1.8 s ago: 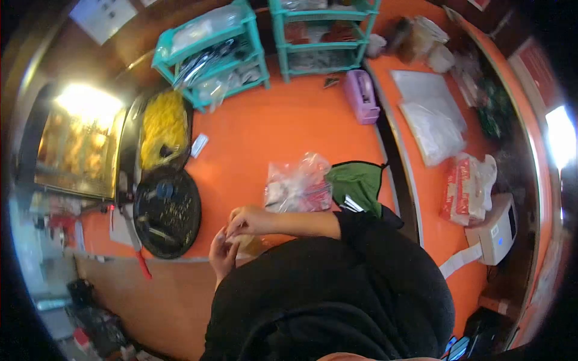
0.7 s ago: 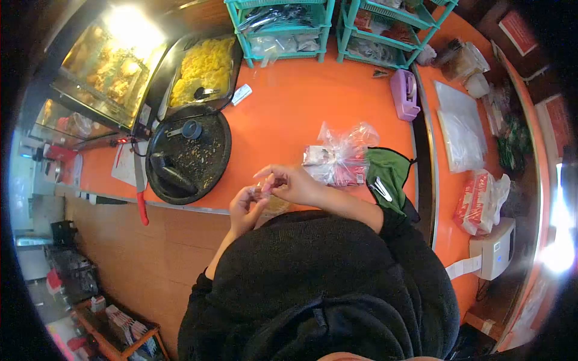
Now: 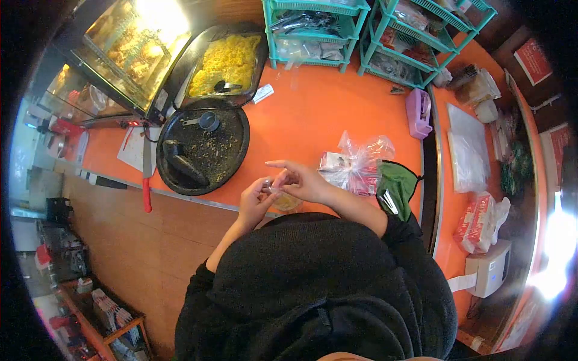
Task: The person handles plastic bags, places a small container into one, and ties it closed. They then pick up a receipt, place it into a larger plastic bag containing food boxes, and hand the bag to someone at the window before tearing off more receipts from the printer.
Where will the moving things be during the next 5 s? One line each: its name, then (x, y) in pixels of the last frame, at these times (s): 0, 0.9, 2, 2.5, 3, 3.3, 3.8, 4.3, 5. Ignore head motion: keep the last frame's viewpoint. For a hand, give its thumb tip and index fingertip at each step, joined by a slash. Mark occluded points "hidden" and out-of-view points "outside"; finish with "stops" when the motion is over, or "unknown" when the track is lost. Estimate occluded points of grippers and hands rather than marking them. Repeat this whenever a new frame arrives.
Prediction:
small lidded cup of brown drink in clear plastic: (287, 200) (289, 202) (347, 133) (370, 140) (371, 139) (367, 138) (352, 139) (372, 137) (364, 134)
clear plastic bag with one red food box: (352, 171) (352, 171) (351, 174) (353, 174) (352, 171) (350, 170) (342, 175) (353, 173) (351, 170)
left hand: (276, 189)/(273, 186) (282, 185)/(283, 192) (360, 147)/(349, 125) (368, 145)/(368, 140) (370, 137)/(369, 134) (363, 135)/(363, 133) (355, 122)/(356, 122) (361, 119)/(361, 124) (332, 118)/(346, 116)
right hand: (284, 189)/(269, 166) (315, 180)/(313, 146) (367, 148)/(362, 143) (383, 149)/(380, 138) (376, 140)/(375, 130) (375, 140)/(368, 128) (349, 134)/(347, 130) (425, 94)/(425, 94) (460, 71)/(460, 73)

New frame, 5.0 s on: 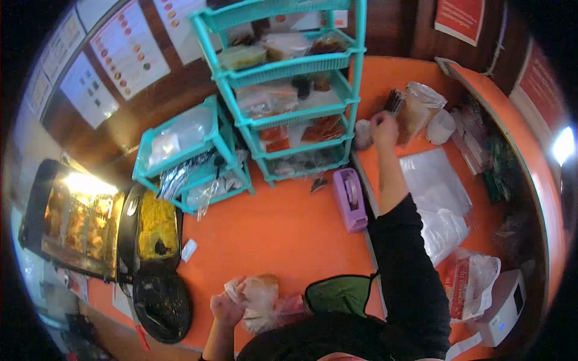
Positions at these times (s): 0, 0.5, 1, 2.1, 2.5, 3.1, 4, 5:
small lidded cup of brown drink in clear plastic: (263, 290) (253, 291) (240, 299) (228, 306) (222, 308) (215, 305) (218, 304) (225, 300)
clear plastic bag with one red food box: (276, 312) (268, 318) (258, 328) (243, 335) (240, 336) (239, 343) (241, 340) (252, 333)
thin wrapped straw: (391, 106) (288, 274) (255, 303) (224, 295) (215, 296) hidden hidden hidden
left hand: (218, 293)/(238, 279) (235, 294)/(237, 281) (241, 297)/(246, 293) (228, 295)/(228, 289) (218, 301)/(219, 297) (217, 305)/(221, 305) stops
right hand: (376, 117)/(379, 119) (287, 275)/(283, 272) (251, 305)/(253, 301) (217, 308)/(216, 304) (217, 309)/(213, 304) (216, 316)/(211, 312) (219, 316)/(215, 313) (220, 316)/(218, 311)

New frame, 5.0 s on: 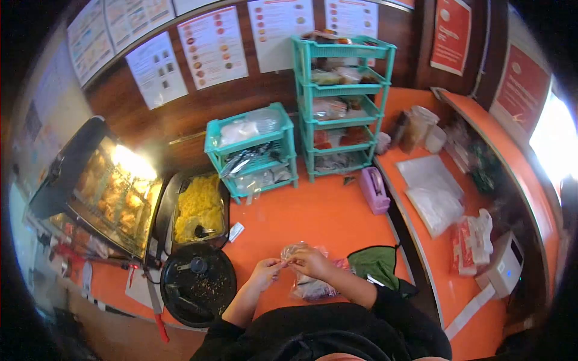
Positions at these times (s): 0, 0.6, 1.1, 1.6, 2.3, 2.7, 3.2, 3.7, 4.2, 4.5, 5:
small lidded cup of brown drink in clear plastic: (294, 254) (287, 253) (285, 250) (307, 246) (329, 244) (334, 245) (333, 246) (332, 247) hidden hidden hidden
clear plastic bag with one red food box: (318, 282) (315, 281) (304, 278) (315, 272) (329, 273) (335, 272) (341, 273) (337, 277) (330, 292) (347, 292) (355, 286)
white paper receipt: (236, 232) (236, 232) (236, 232) (236, 232) (266, 215) (313, 234) (342, 245) (369, 254) (336, 266) (338, 261) (324, 258)
thin wrapped straw: hidden hidden hidden hidden hidden hidden hidden hidden hidden (319, 242) (304, 244)
left hand: (283, 261)/(285, 264) (281, 262)/(283, 265) (286, 263)/(288, 267) (262, 240)/(252, 234) (267, 226)/(260, 223) (310, 236)/(312, 218) (314, 235)/(307, 213) (333, 277)/(338, 265) (328, 281)/(330, 267) (332, 270)/(329, 248) (320, 271)/(324, 260)
right hand: (291, 267)/(290, 262) (290, 263)/(287, 259) (293, 260)/(294, 253) (317, 255)/(320, 251) (338, 260)/(339, 252) (336, 258)/(338, 230) (362, 249)/(363, 246) (375, 266)/(376, 242) (343, 279)/(350, 250) (344, 282)/(355, 253) (375, 298)/(378, 282)

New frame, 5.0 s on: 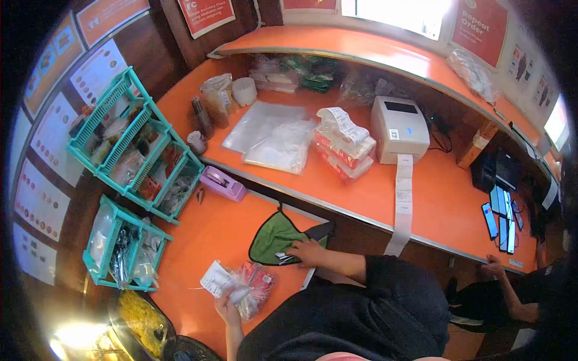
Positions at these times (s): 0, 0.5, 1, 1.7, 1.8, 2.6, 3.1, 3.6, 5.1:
clear plastic bag with one red food box: (252, 289) (257, 293) (240, 295) (241, 294) (241, 293) (257, 297) (257, 294) (258, 293) (257, 283)
white paper receipt: (222, 282) (226, 279) (220, 276) (223, 276) (224, 275) (224, 271) (227, 270) (231, 272) (234, 271)
small metal stapler: (286, 257) (279, 241) (244, 270) (242, 276) (241, 274) (247, 280) (251, 281) (250, 283) (260, 247)
left hand: (229, 295)/(222, 284) (233, 285)/(231, 280) (231, 285)/(230, 278) (238, 287)/(233, 279) (238, 287)/(234, 278) (239, 290)/(230, 274) (236, 288)/(224, 273) (233, 286)/(226, 271) (235, 281)/(215, 269)
right hand: (300, 267)/(288, 252) (280, 251)/(279, 239) (253, 280)/(244, 268) (254, 282)/(246, 273) (251, 283)/(244, 273) (248, 286)/(244, 276) (249, 286)/(244, 278) (244, 283)/(240, 272) (261, 258)/(252, 246)

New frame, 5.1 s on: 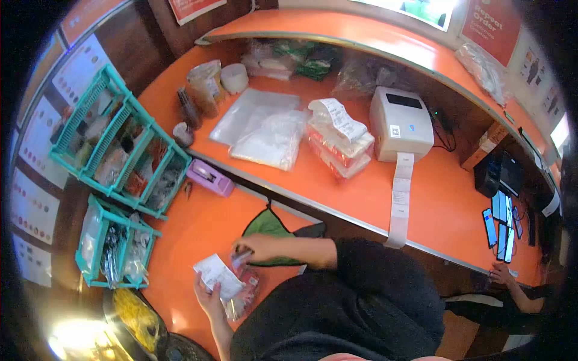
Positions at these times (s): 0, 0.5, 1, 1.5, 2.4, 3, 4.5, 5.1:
small lidded cup of brown drink in clear plastic: hidden hidden hidden (403, 227) hidden hidden (451, 212) (459, 211)
clear plastic bag with one red food box: (238, 293) (237, 289) (220, 281) (362, 270) (434, 229) (433, 234) (429, 236) (434, 236)
white paper receipt: (218, 275) (208, 283) (186, 274) (396, 214) (473, 211) (469, 207) (467, 220) (472, 220)
small metal stapler: (240, 258) (266, 271) (274, 292) hidden hidden hidden hidden hidden
left hand: (220, 286)/(200, 273) (208, 292)/(195, 275) (184, 281)/(169, 255) (404, 234)/(389, 183) (480, 213)/(486, 186) (469, 207)/(479, 181) (451, 219)/(462, 200) (444, 186)/(458, 173)
right hand: (245, 264)/(237, 250) (282, 272)/(269, 256) (370, 304)/(374, 290) (426, 276)/(429, 261) (499, 205)/(508, 193) (498, 201)/(508, 184) (485, 210)/(500, 199) (488, 220)/(504, 215)

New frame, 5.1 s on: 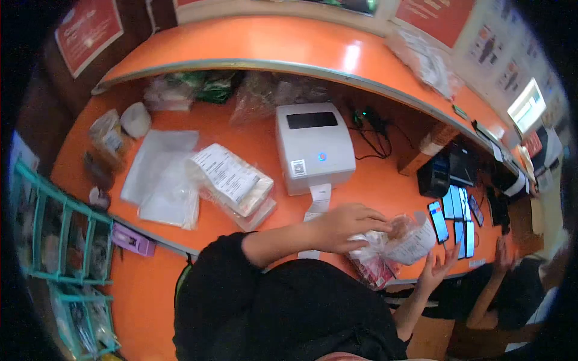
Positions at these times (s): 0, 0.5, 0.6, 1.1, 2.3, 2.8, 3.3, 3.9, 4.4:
clear plastic bag with one red food box: (373, 262) (368, 251) (366, 252) (356, 256) (356, 256) (356, 256) (356, 256) (367, 253) (357, 251)
white paper receipt: (416, 242) (427, 233) (425, 227) (421, 242) stops
plastic bag with two red food boxes and attached receipt: (233, 184) (237, 184) (235, 187) (228, 182) (240, 188) (288, 34) (374, 39) (352, 26) (372, 30)
left hand: (363, 244)/(382, 226) (198, 165)/(191, 158) (208, 155)/(203, 145) (218, 172)/(198, 136) (215, 182)/(215, 164) outside (370, 28)/(359, 11) (352, 61)/(340, 45) (365, 245)/(379, 208)
right hand: (434, 252)/(456, 244) (397, 237)/(423, 228) (386, 234)/(410, 222) (272, 189)/(272, 165) (263, 171)/(275, 130) (332, 196)/(368, 135) (389, 236)/(414, 196) (392, 286)/(411, 270) (375, 274)/(402, 264)

